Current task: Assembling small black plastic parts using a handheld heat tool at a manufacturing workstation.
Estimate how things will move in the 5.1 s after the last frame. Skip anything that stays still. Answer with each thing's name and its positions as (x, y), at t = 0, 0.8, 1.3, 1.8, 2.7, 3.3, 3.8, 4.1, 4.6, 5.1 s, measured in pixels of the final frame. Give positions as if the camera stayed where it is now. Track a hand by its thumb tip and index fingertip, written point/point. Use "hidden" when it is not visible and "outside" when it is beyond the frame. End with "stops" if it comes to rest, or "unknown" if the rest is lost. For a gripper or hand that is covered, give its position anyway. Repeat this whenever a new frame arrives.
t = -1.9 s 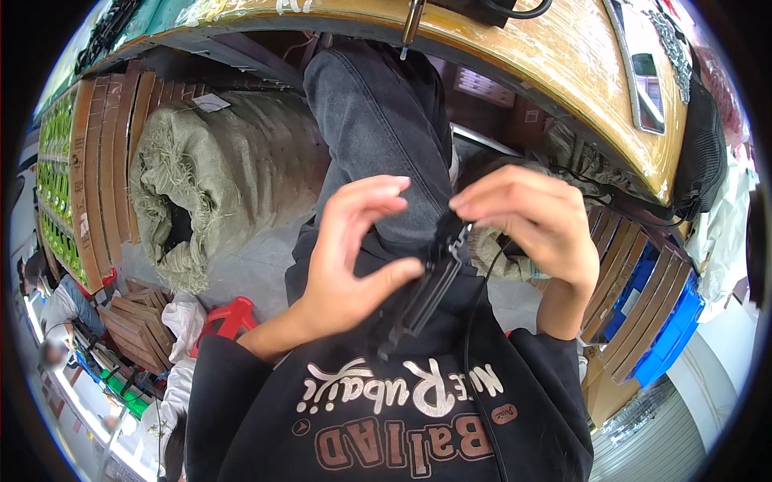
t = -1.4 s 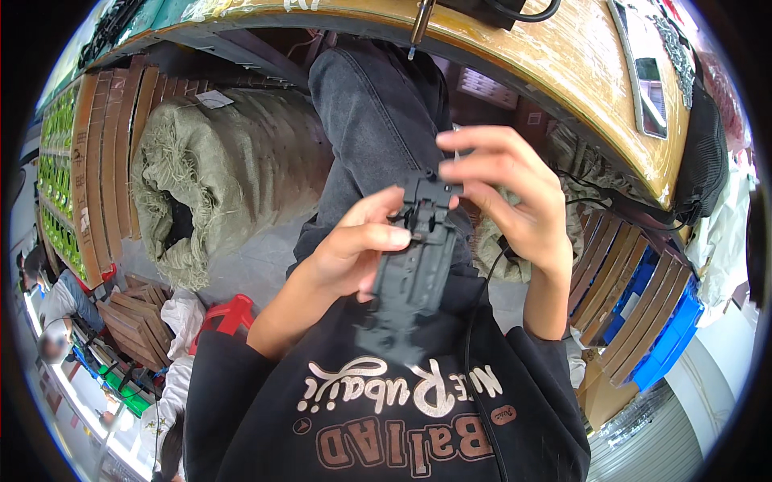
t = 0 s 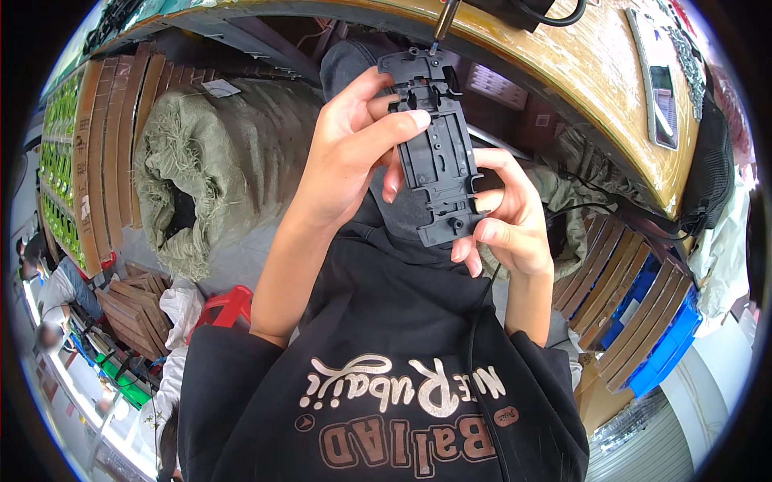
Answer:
black plastic toy car chassis: (432, 151) (418, 137) (425, 139) (430, 136) (421, 144) hidden hidden hidden hidden hidden
left hand: (421, 117)/(423, 92) (432, 117)/(418, 81) (443, 115)/(422, 78) (445, 114)/(421, 74) (433, 125)/(418, 92) (197, 158)/(196, 150) (193, 190)/(189, 188) (219, 173)/(202, 169) (230, 185)/(220, 179) (225, 184)/(223, 187)
right hand: (474, 224)/(461, 158) (453, 208)/(444, 144) (477, 213)/(453, 145) (477, 208)/(451, 141) (450, 205)/(441, 166) (541, 259)/(544, 259) (654, 262)/(661, 264) (696, 129)/(699, 118) (695, 108)/(696, 109) (695, 110)/(698, 117)

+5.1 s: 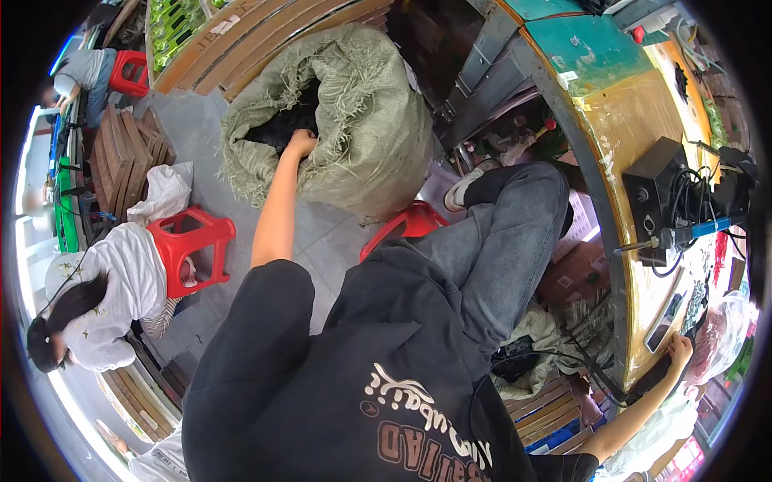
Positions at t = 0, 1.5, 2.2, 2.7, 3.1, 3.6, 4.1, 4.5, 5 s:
black plastic toy car chassis: hidden (538, 40) (621, 212) (562, 316) (557, 323) (552, 332) (534, 347) (552, 307) (568, 281)
black plastic toy car chassis: hidden (554, 59) (604, 87) stops
small silver metal strip: hidden hidden (602, 356) (587, 345) (582, 347) (579, 350) (565, 361) (581, 275) hidden
left hand: (319, 140)/(312, 140) (551, 57)/(538, 37) (617, 215)/(615, 201) (560, 341)/(568, 307) (558, 346)/(550, 316) (553, 357)/(548, 324) (557, 329)/(549, 369) (557, 314)/(570, 284) (582, 278)/(587, 258)
right hand: (677, 333)/(676, 338) (663, 357)/(669, 354) (597, 357)/(606, 357) (580, 349)/(593, 347) (577, 351)/(589, 352) (575, 355)/(586, 357) (561, 364)/(576, 367) (561, 334)/(582, 304) (556, 318)/(564, 290)

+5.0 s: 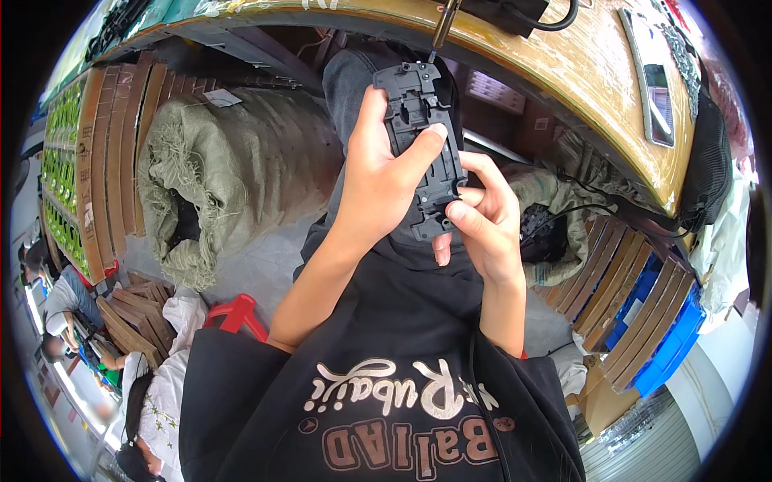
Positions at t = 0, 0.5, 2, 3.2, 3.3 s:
black plastic toy car chassis: (425, 151) (429, 150) (447, 150) hidden hidden
left hand: (439, 132)/(425, 102) (448, 130)/(433, 102) (464, 148)/(445, 105) (196, 211)/(191, 208) (199, 212)/(192, 207)
right hand: (447, 208)/(445, 161) (454, 212)/(452, 160) (467, 200)/(470, 163) (587, 244)/(588, 243) (599, 251)/(603, 250)

